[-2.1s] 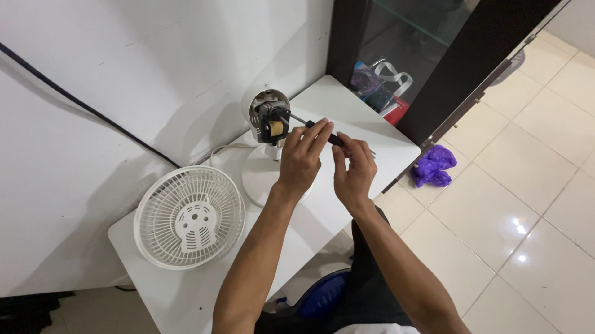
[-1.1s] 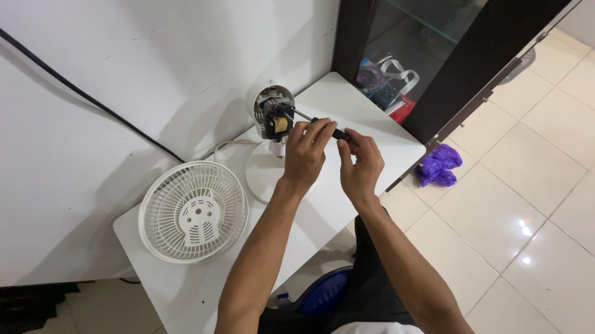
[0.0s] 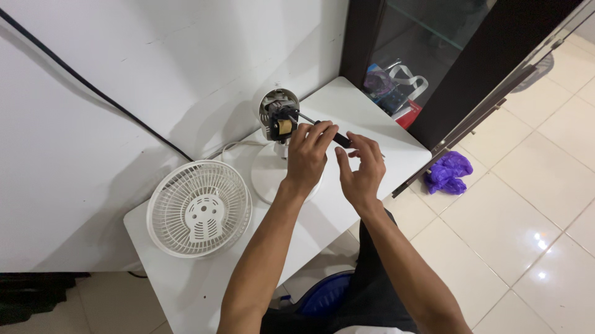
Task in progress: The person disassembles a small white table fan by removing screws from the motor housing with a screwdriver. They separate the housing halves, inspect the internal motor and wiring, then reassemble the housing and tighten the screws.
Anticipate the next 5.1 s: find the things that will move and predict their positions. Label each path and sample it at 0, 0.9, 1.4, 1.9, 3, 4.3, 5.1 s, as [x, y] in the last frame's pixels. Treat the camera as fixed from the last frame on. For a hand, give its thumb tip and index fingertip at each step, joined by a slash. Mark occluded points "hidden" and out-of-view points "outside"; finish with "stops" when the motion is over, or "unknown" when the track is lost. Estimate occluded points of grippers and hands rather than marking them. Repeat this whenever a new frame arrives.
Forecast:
left hand: [324, 140]/[334, 126] [325, 128]/[324, 140] [321, 134]/[329, 132] [319, 129]/[322, 130] stops

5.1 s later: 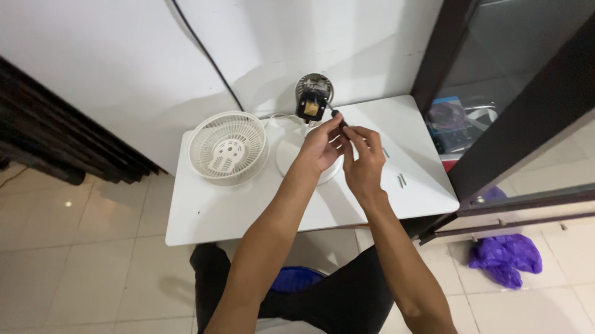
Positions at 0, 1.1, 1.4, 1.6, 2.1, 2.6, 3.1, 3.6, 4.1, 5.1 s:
black-handled screwdriver: [339, 119] [344, 120] [344, 119] [347, 120] [344, 123] [345, 123] [351, 131] [364, 159] [357, 162] hidden
left hand: [337, 117]/[339, 120] [342, 117]/[345, 121] [344, 117]/[345, 119] [342, 118]/[347, 119] [340, 119]/[345, 119] [344, 117]/[345, 119] [346, 130]/[349, 126] [343, 157]/[342, 151] [322, 157]/[321, 151] [299, 98]/[296, 85]
right hand: [346, 141]/[346, 129] [351, 138]/[354, 129] [351, 141]/[351, 128] [351, 139]/[357, 127] [348, 141]/[355, 129] [351, 143]/[351, 132] [354, 150]/[361, 138] [364, 172]/[369, 168] [356, 172]/[360, 169] [332, 114]/[333, 104]

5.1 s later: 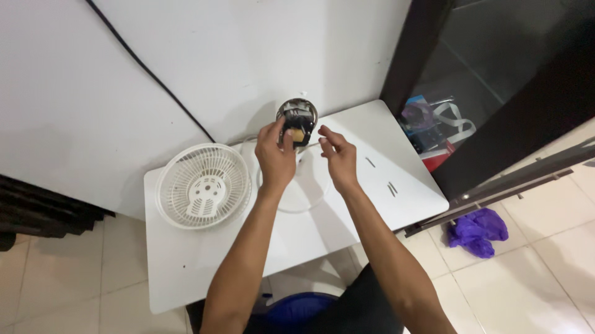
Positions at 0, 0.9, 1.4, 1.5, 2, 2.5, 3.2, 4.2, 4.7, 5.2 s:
black motor bearing bracket: [297, 122] [301, 126] [303, 128] [305, 129] [303, 133] [305, 137] [307, 139] [326, 136] [333, 139] [341, 148]
long metal screw: hidden hidden hidden hidden hidden [315, 140] [319, 142] [340, 142] [346, 141] [368, 137]
left hand: [289, 130]/[283, 116] [290, 127]/[286, 119] [291, 129]/[287, 126] [292, 132]/[287, 129] [292, 133]/[285, 129] [292, 135]/[288, 130] [295, 137]/[290, 135] [317, 131]/[313, 131] [323, 135]/[325, 131] [332, 146]/[333, 139]
right hand: [323, 138]/[321, 127] [315, 134]/[315, 128] [315, 135]/[315, 133] [316, 136]/[317, 135] [314, 138]/[314, 135] [315, 140]/[314, 137] [320, 141]/[319, 143] [338, 146]/[336, 139] [346, 144]/[346, 139] [369, 140]/[371, 134]

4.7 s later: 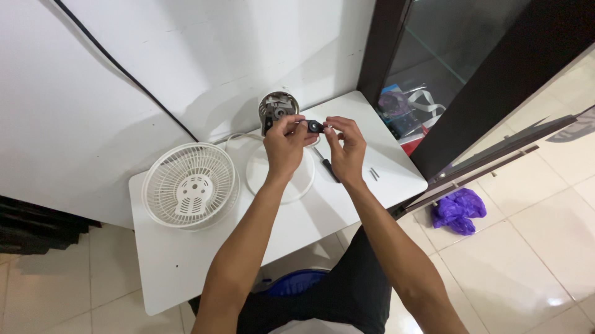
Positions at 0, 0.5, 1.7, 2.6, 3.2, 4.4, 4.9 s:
black motor bearing bracket: [314, 126] [323, 135] [327, 151] [321, 155] [325, 158] [341, 144] [340, 146]
long metal screw: [326, 126] [348, 122] [354, 146] [348, 167] [350, 173] [348, 162] [353, 144]
left hand: [304, 123]/[305, 118] [313, 132]/[315, 125] [319, 147]/[320, 143] [313, 151]/[314, 147] [317, 154]/[319, 150] [338, 137]/[337, 133] [337, 138]/[336, 135]
right hand: [327, 129]/[327, 124] [349, 124]/[351, 118] [355, 147]/[357, 146] [358, 147]/[359, 143] [351, 175]/[350, 167] [349, 164]/[350, 163] [353, 145]/[354, 144]

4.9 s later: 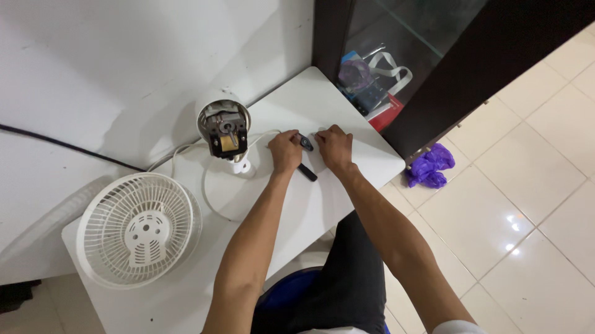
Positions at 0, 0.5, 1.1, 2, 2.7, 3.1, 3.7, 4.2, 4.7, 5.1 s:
black-handled screwdriver: [304, 170] [304, 170] [304, 170] [304, 170] [304, 170] [304, 170] [295, 164] [301, 155] [303, 145] [308, 142]
small white table fan: [231, 155] [231, 155] [231, 155] [231, 155] [224, 158] [228, 159] [224, 154] [221, 155] [226, 163] [222, 168]
left hand: [298, 135]/[297, 131] [306, 128]/[304, 129] [297, 138]/[298, 132] [225, 186]/[224, 181] [243, 157]/[179, 123] [253, 143]/[182, 121] [243, 139]/[182, 114] [242, 145]/[189, 110] [249, 156]/[206, 110] [240, 168]/[217, 113]
right hand: [317, 137]/[319, 136] [317, 131]/[319, 131] [321, 133]/[323, 131] [264, 153]/[264, 144] [252, 145]/[241, 129] [284, 153]/[281, 146] [301, 173]/[305, 168] [300, 154]/[307, 149] [308, 135]/[311, 134] [317, 131]/[318, 127]

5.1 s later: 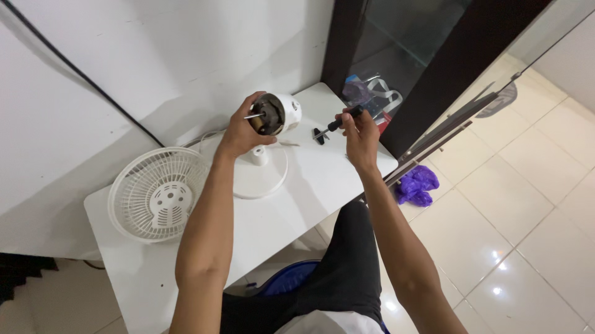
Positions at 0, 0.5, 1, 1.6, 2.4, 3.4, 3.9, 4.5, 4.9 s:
black-handled screwdriver: [337, 123] [344, 118] [334, 114] [336, 110] [335, 94] [337, 93] stops
small white table fan: [267, 135] [270, 135] [276, 132] [290, 139] stops
left hand: [276, 142]/[265, 94] [257, 150]/[275, 103] [260, 150]/[276, 96] [261, 77]/[264, 53] [349, 95]/[355, 86] [349, 95]/[358, 78] [349, 96]/[358, 81] [354, 100]/[357, 88] [350, 97]/[360, 85]
right hand: [346, 114]/[345, 113] [357, 107]/[351, 105] [346, 106]/[341, 102] [336, 107]/[340, 93] [322, 109]/[334, 99] [323, 109]/[321, 103] [322, 109]/[321, 102] [322, 110]/[327, 96] [323, 108]/[321, 102]

